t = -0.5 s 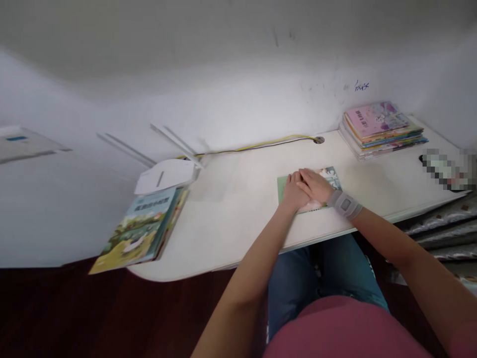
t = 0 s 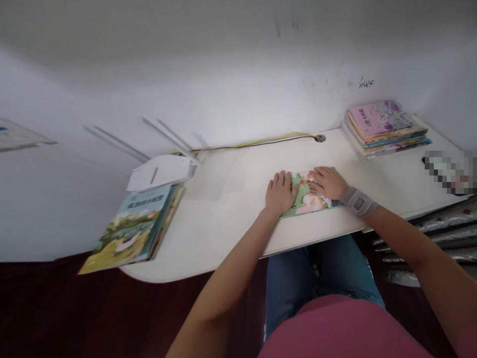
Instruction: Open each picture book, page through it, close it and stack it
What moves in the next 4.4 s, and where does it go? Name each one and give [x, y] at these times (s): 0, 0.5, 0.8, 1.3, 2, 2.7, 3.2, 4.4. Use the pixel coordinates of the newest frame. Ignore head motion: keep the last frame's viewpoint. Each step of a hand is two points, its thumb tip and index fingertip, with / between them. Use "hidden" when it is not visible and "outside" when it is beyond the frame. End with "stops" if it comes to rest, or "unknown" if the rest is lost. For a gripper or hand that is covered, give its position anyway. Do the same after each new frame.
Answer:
green picture book: [312, 193] [310, 190] [308, 188] [307, 186] [311, 193] [311, 193] [314, 195] [339, 143]
left hand: [298, 185]/[290, 173] [280, 182]/[274, 170] [279, 179]/[275, 169] [286, 175]/[282, 174] unknown
right hand: [311, 184]/[310, 175] [321, 175]/[320, 173] [320, 175]/[320, 172] [327, 166]/[324, 165] [329, 164]/[337, 173] [331, 166]/[334, 166] [331, 167]/[334, 166] [332, 166]/[331, 169]

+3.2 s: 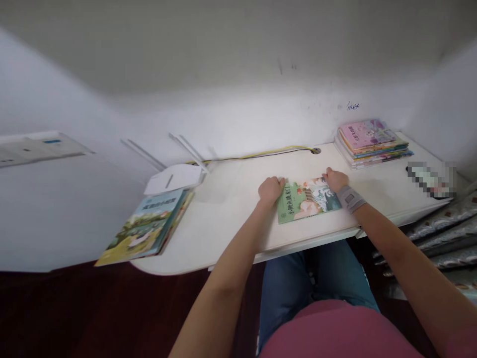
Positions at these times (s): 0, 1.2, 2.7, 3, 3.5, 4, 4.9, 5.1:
green picture book: [308, 199] [329, 153] [366, 131] stops
clear plastic book cover: hidden hidden hidden [228, 182] [215, 184] [292, 181] [297, 204] [302, 200]
left hand: [283, 179]/[281, 184] [307, 157]/[307, 151] [330, 168]/[336, 167] [245, 183]/[239, 177] [217, 192]/[219, 195] [278, 174]/[287, 170] [265, 221]/[271, 212] [248, 215]/[252, 203]
right hand: [324, 175]/[327, 174] [325, 174]/[325, 177] [325, 175]/[327, 179] [326, 174]/[328, 178] [326, 175]/[329, 179] [298, 207]/[309, 179] [325, 216]/[319, 206] [331, 210]/[328, 197]

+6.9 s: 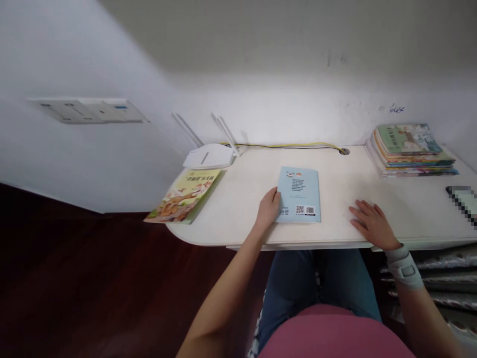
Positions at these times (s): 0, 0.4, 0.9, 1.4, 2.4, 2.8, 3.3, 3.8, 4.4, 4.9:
light blue picture book with pond cover: [299, 194] [298, 195] [298, 196] [300, 195] [314, 196] [314, 196] [314, 197] [315, 199] [318, 204] [319, 203]
left hand: [278, 193]/[282, 189] [283, 205]/[277, 197] [281, 203]/[280, 199] unknown
right hand: [354, 221]/[350, 209] [323, 228]/[319, 212] [315, 230]/[310, 215] [317, 228]/[311, 214] [356, 225]/[356, 210] [355, 225]/[357, 208] [358, 225]/[362, 204] [365, 220]/[369, 206] stops

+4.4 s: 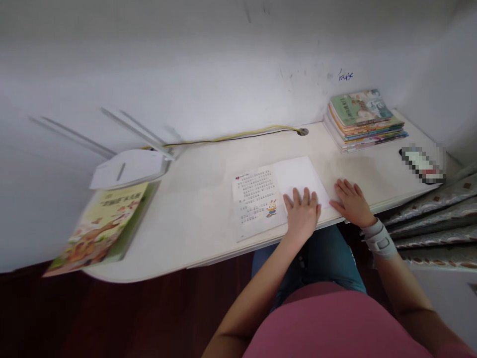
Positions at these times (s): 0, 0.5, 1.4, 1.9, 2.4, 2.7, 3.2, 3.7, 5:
light blue picture book with pond cover: [278, 197] [279, 196] [280, 190] [280, 190] [282, 191] [283, 190] [285, 191] [286, 191] [290, 189]
left hand: [319, 206]/[314, 194] [318, 208]/[315, 196] [255, 203]/[246, 188] [248, 201]/[235, 186] [246, 203]/[230, 186] [248, 205]/[233, 189] [250, 206]/[241, 198] [246, 205]/[242, 202] [247, 207]/[246, 198]
right hand: [331, 201]/[333, 185] [331, 201]/[333, 185] [327, 202]/[326, 188] [329, 200]/[328, 189] [329, 200]/[328, 189] [329, 200]/[328, 189] [327, 206]/[325, 189] [327, 205]/[324, 192] [329, 205]/[326, 198]

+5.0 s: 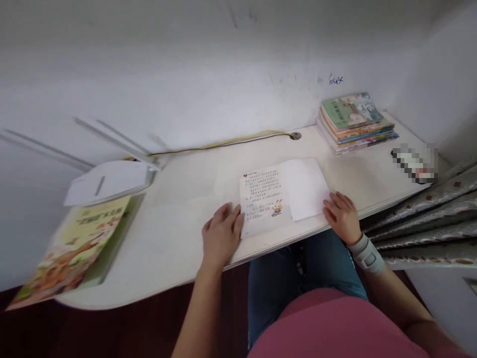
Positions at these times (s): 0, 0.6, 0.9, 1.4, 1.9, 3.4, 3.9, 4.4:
light blue picture book with pond cover: [285, 195] [288, 194] [288, 194] [290, 194] [293, 193] [290, 186] [289, 188] [308, 182]
clear plastic book cover: [279, 196] [281, 195] [281, 196] [282, 195] [283, 195] [255, 204] [257, 196] [263, 194]
left hand: [241, 217]/[240, 207] [241, 216]/[242, 206] [240, 216]/[247, 210] [240, 214]/[244, 202] [241, 215]/[247, 202] [285, 188]/[281, 168] [267, 202]/[253, 189] [295, 199]/[288, 183]
right hand: [326, 209]/[323, 203] [327, 208]/[324, 201] [326, 208]/[324, 200] [326, 209]/[324, 200] [327, 209]/[326, 200] [301, 208]/[309, 182] [321, 204]/[324, 186] [299, 191]/[294, 178]

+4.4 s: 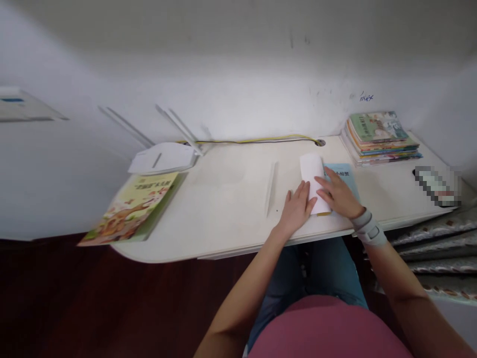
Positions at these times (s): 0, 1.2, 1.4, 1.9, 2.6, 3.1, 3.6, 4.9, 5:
clear plastic book cover: [287, 189] [282, 192] [284, 191] [282, 193] [282, 195] [282, 197] [274, 199] stops
left hand: [315, 199]/[310, 183] [301, 210]/[289, 193] [300, 207]/[287, 191] [300, 183]/[292, 172] [301, 183]/[292, 172] [302, 186]/[293, 173] [285, 191]/[276, 178] stops
right hand: [320, 191]/[317, 179] [304, 176]/[305, 157] [307, 172]/[312, 162] [303, 173]/[308, 167] [303, 178]/[308, 172] [310, 192]/[312, 177] [313, 206]/[311, 189] [301, 184]/[303, 169] [301, 185]/[303, 172]

